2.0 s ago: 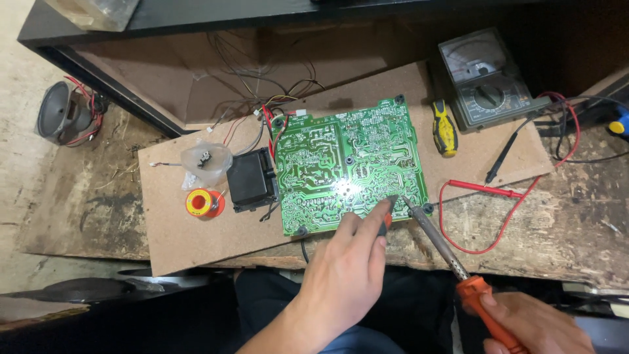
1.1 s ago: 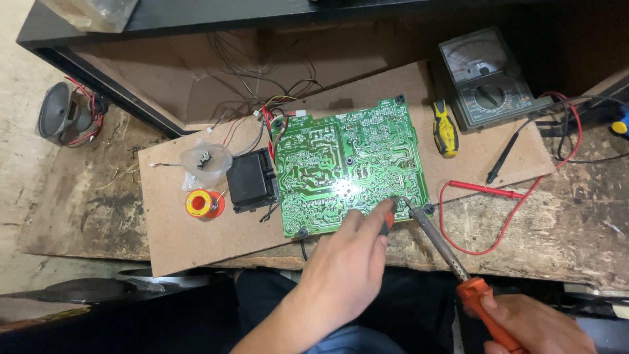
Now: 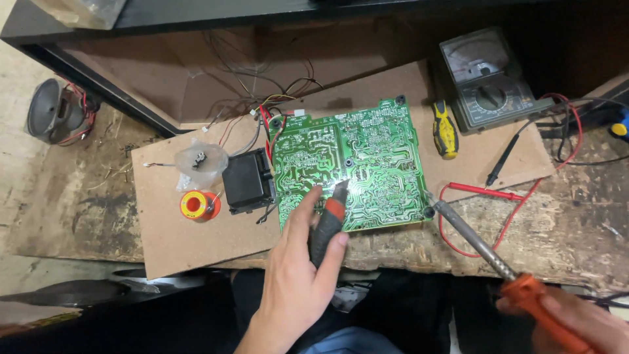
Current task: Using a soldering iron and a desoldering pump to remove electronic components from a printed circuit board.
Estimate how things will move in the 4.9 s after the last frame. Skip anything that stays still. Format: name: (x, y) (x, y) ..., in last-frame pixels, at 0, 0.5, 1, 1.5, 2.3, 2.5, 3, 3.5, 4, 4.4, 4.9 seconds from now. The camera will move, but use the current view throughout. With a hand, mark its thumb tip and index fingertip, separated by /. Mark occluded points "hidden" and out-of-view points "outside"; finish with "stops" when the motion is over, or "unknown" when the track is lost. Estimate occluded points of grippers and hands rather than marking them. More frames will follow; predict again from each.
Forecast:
orange-handled soldering iron: (518, 285) (491, 283) (486, 286) (481, 287) (476, 288) (479, 288) (587, 195) outside outside hidden hidden
orange and black utility knife: (325, 232) (307, 232) (306, 233) (306, 233) (310, 233) (311, 232) (301, 238) (256, 237) (265, 254) (496, 240) (431, 207)
left hand: (339, 236)/(322, 191) (322, 237)/(302, 200) (322, 237)/(302, 199) (322, 237)/(301, 199) (324, 236)/(305, 199) (325, 237)/(307, 199) (316, 242)/(298, 206) (268, 240)/(242, 218) (260, 268)/(244, 231) (482, 271)/(478, 232) (408, 226)/(363, 157)
right hand: (547, 295)/(503, 296) (523, 329)/(513, 283) (512, 330)/(504, 287) (503, 336)/(494, 288) (494, 339)/(484, 300) (511, 342)/(497, 301) unknown

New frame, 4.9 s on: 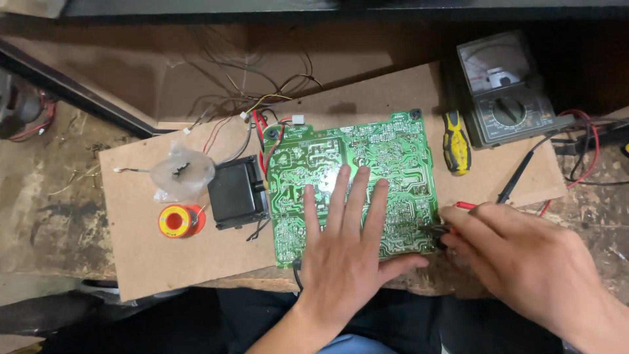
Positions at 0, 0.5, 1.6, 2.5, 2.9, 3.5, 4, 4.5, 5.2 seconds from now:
orange and black utility knife: (454, 239) (504, 227) (500, 226) (497, 222) (496, 212) (506, 233) (497, 222) (504, 225) (506, 226)
left hand: (430, 263)/(383, 183) (432, 256)/(382, 180) stops
right hand: (452, 243)/(449, 210) (443, 239)/(443, 220) (446, 237)/(441, 213) (455, 241)/(442, 212) (449, 226)/(451, 199) (439, 253)/(443, 226) (456, 237)/(444, 212) (455, 242)/(444, 211) (462, 243)/(445, 218)

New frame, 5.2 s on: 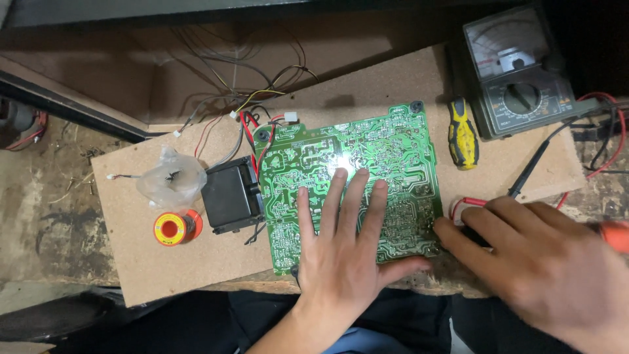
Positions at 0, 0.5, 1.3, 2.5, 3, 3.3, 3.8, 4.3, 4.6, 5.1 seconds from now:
orange and black utility knife: (511, 235) (550, 237) (540, 260) (564, 256) (563, 206) (556, 204) (553, 158) (538, 158) (533, 158) (531, 157)
green circuit board with heat sinks: (350, 190) (350, 190) (350, 190) (350, 187) (321, 143) (351, 167) (338, 155) (323, 146) (317, 148) (301, 147)
left hand: (431, 265)/(381, 184) (431, 275)/(379, 189) (431, 285)/(376, 196) (431, 290)/(382, 204) (277, 242)/(276, 191) (298, 159)/(276, 242) (248, 145)/(275, 194) (271, 148)/(274, 159) (250, 155)/(264, 133) (269, 145)/(251, 133)
right hand: (463, 253)/(444, 226) (454, 259)/(433, 235) (449, 266)/(433, 241) (522, 234)/(523, 217) (554, 195)/(570, 169) (545, 193)/(560, 171) (536, 152)/(562, 133) (523, 154)/(542, 132) (520, 151)/(544, 130) (515, 151)/(540, 132)

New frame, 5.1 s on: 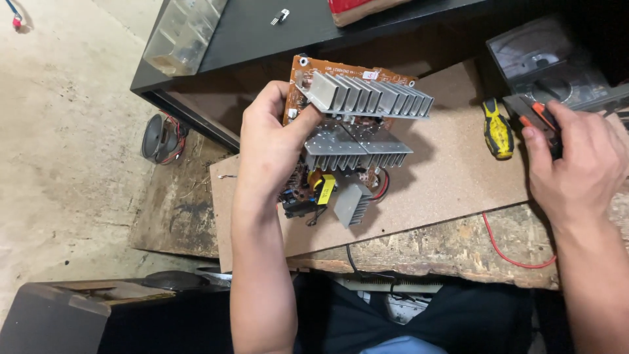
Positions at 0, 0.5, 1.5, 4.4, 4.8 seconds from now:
orange and black utility knife: (547, 128) (551, 127) (565, 130) (591, 149) (591, 149)
green circuit board with heat sinks: (349, 135) (344, 137) (338, 142) (338, 139) (343, 139)
left hand: (320, 108)/(311, 102) (311, 116)/(306, 103) (303, 104)/(301, 99) (283, 122)/(290, 112) (284, 124)/(293, 110)
right hand: (531, 124)/(552, 105) (531, 125)/(552, 105) (540, 126)/(559, 108) (545, 219)/(562, 181) (388, 179)/(415, 168)

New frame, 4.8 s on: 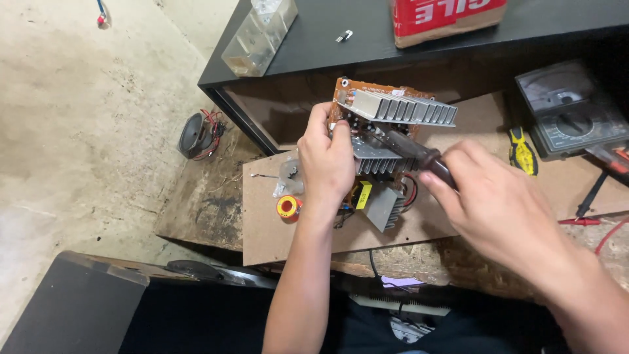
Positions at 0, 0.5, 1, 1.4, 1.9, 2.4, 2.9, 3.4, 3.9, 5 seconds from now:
green circuit board with heat sinks: (383, 146) (387, 145) (388, 146) (387, 146) (390, 147) (418, 168) (472, 197) (452, 173) (442, 167) (450, 170)
dark-handled long-nose pliers: (425, 157) (417, 153) (415, 153) (416, 152) (421, 153) outside outside stops
left hand: (338, 124)/(346, 113) (342, 123)/(350, 110) (343, 125)/(352, 109) (343, 126)/(351, 109) (348, 126)/(354, 109) (383, 143)/(387, 134) (494, 215)/(489, 207) (489, 226)/(487, 228) (480, 214)/(478, 222) (485, 225)/(480, 227)
right hand: (426, 182)/(450, 176) (410, 173)/(435, 167) (411, 174)/(434, 167) (410, 173)/(433, 169) (415, 178)/(438, 169) outside outside/(615, 198) (530, 227)/(531, 179) (497, 204)/(498, 182) (601, 228)/(607, 202)

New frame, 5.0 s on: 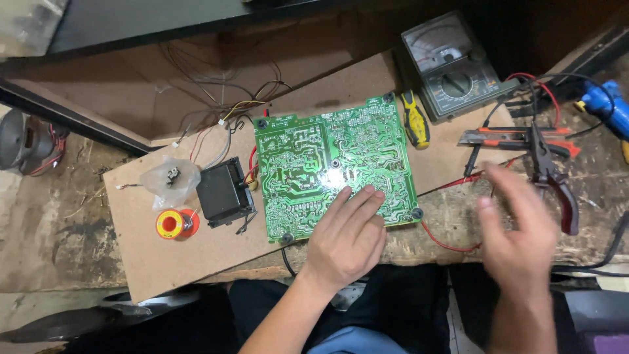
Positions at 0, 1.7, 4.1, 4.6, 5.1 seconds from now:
orange-handled soldering iron: hidden hidden (462, 253) (428, 267) (414, 271)
green circuit board with heat sinks: (337, 170) (299, 173) stops
blue and yellow desoldering pump: (609, 106) (620, 218) (212, 112) (218, 112) (222, 118)
left hand: (386, 217)/(382, 221) outside/(468, 222) (185, 144)/(213, 92) (202, 144)/(224, 92) (212, 150)/(232, 101)
right hand: (488, 197)/(491, 170) (618, 194)/(581, 201) (482, 303)/(483, 265) (439, 301)/(443, 279) (420, 300)/(424, 286)

